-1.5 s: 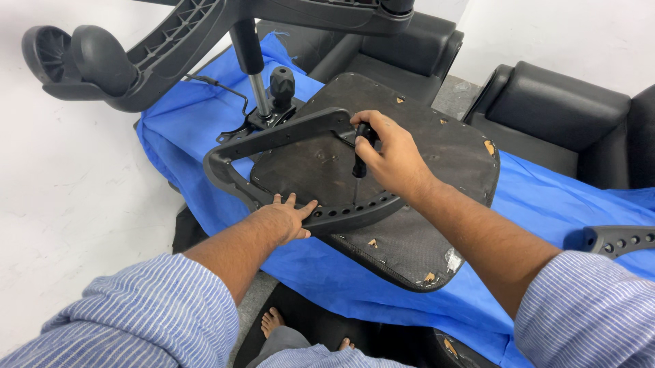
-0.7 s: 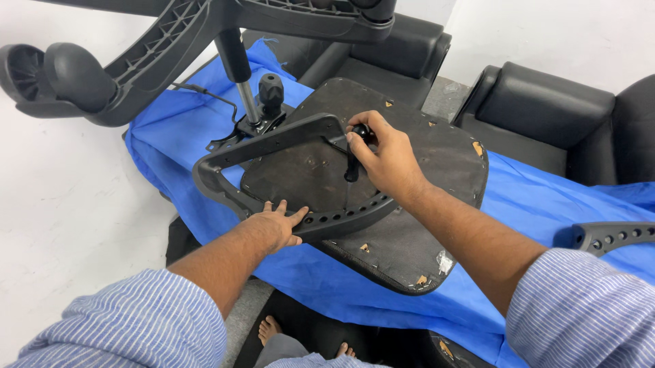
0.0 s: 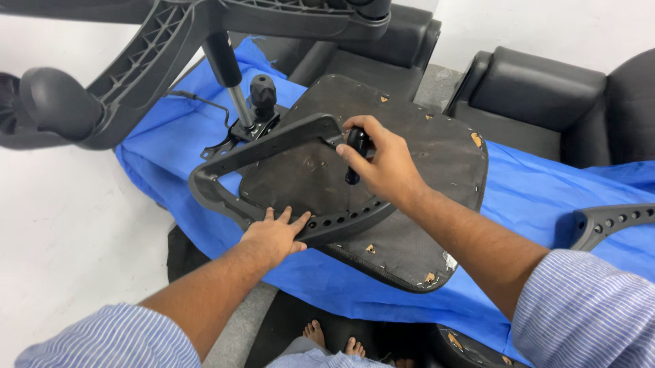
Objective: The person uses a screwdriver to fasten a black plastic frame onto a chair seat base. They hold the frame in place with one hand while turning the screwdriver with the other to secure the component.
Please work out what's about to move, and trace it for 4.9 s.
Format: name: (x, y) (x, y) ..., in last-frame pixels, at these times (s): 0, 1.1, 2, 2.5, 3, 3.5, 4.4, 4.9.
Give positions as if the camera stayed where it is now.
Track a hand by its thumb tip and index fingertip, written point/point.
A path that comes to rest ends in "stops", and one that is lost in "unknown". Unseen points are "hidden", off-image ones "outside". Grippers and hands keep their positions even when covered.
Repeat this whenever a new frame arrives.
black-handled screwdriver: (354, 169) (358, 167) (348, 165) (337, 165) (328, 165) (327, 165) (339, 160) (334, 164)
left hand: (303, 250)/(307, 214) (282, 249)/(304, 210) (308, 244)/(310, 206) stops
right hand: (343, 150)/(349, 129) (348, 150)/(354, 125) (349, 131)/(342, 130) (335, 133)/(321, 137) (323, 123)/(311, 137) (322, 123)/(315, 134) (337, 112)/(333, 124) (332, 118)/(328, 134)

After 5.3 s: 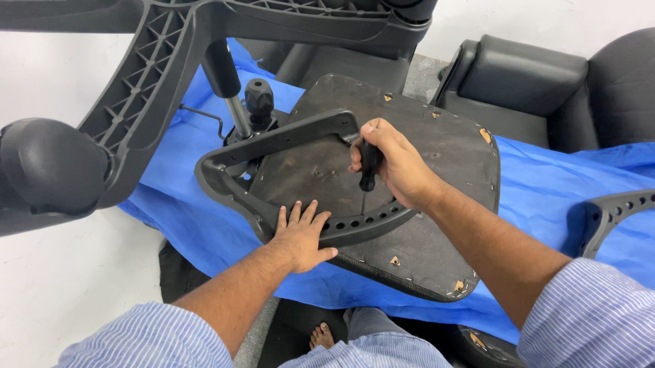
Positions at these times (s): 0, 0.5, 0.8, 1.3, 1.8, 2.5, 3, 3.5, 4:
black-handled screwdriver: (367, 176) (368, 173) (363, 170) (359, 172) (354, 180) (358, 181) (356, 183) (372, 163) (382, 160)
left hand: (334, 253)/(325, 211) (380, 233)/(362, 225) (378, 235)/(360, 224) (380, 236)/(369, 230) (378, 236)/(362, 224) (378, 238)/(362, 225) (377, 240)/(363, 224) (383, 240)/(371, 222) (383, 239)/(368, 228)
right hand: (368, 125)/(361, 140) (370, 123)/(354, 146) (358, 125)/(352, 141) (350, 135)/(341, 149) (341, 145)/(335, 156) (343, 141)/(344, 151) (337, 153)/(339, 160) (361, 160)/(358, 160) (377, 151)/(364, 150)

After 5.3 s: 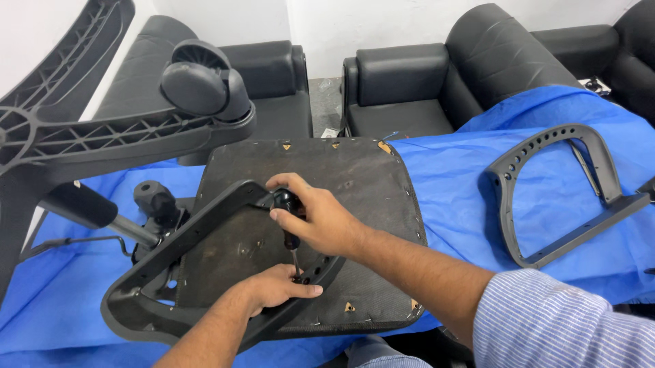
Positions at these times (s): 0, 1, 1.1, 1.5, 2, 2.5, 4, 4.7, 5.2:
black-handled screwdriver: (290, 231) (276, 229) (273, 228) (264, 228) (260, 233) stops
left hand: (319, 292)/(306, 282) (318, 293)/(309, 287) (317, 292)/(307, 286) (318, 290)/(309, 284) (315, 287)/(307, 283) (318, 288)/(303, 275) (322, 294)/(296, 269) (322, 296)/(296, 270) (321, 295)/(303, 272)
right hand: (276, 217)/(273, 189) (263, 235)/(246, 205) (256, 239)/(246, 210) (251, 242)/(236, 206) (245, 249)/(226, 211) (246, 249)/(225, 208) (247, 250)/(233, 210) (244, 252)/(232, 210) (246, 242)/(235, 201)

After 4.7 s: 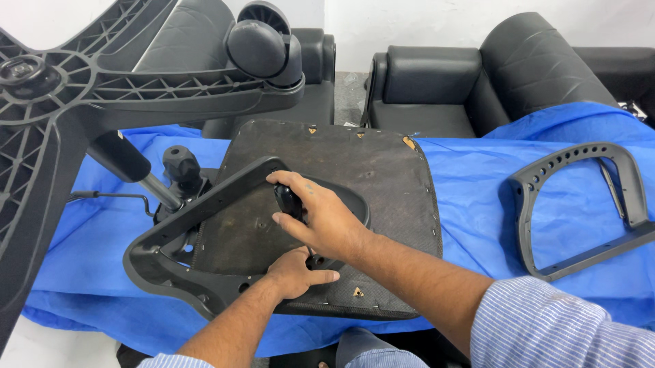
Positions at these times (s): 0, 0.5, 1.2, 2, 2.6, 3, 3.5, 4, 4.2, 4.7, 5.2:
right hand: (277, 220)/(270, 178) (280, 211)/(274, 171) (272, 207)/(275, 172) (283, 205)/(280, 173) (273, 213)/(268, 176) (281, 210)/(274, 174) (276, 210)/(269, 172) stops

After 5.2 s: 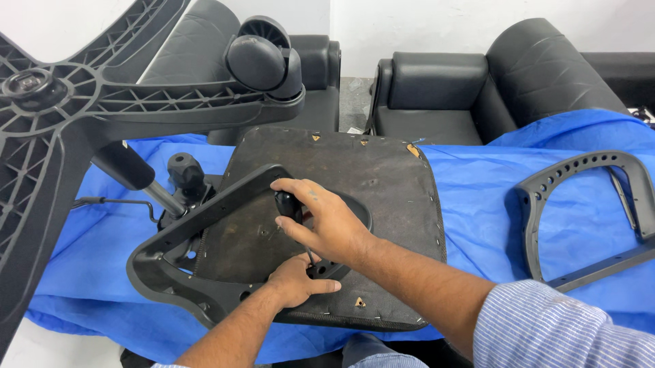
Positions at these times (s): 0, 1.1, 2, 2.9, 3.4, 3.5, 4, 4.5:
black plastic armrest frame: (245, 243) (244, 244) (248, 235) stops
left hand: (339, 289)/(315, 258) (335, 290)/(319, 263) (330, 283)/(309, 257) (320, 280)/(303, 255) stops
right hand: (280, 225)/(275, 186) (282, 220)/(277, 181) (274, 214)/(267, 183) (266, 188)/(265, 195) (280, 178)/(271, 188) (276, 180)/(275, 185) (267, 184)/(265, 189) (266, 189)/(264, 195)

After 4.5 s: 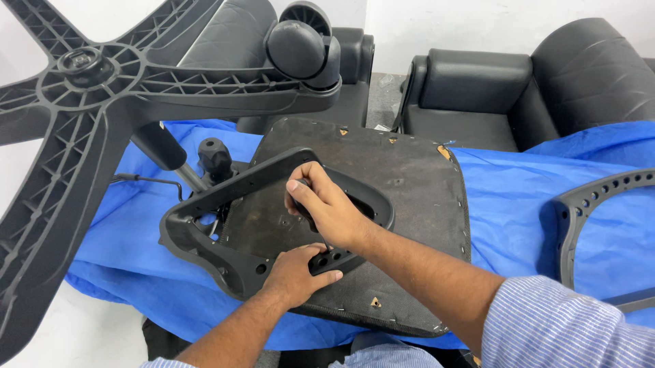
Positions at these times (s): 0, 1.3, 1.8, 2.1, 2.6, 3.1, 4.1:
right hand: (293, 183)/(291, 189) (293, 187)/(282, 201) (305, 179)/(292, 193) (304, 186)/(300, 192) (297, 189)/(294, 197) (298, 188)/(293, 193) (295, 204)/(293, 203)

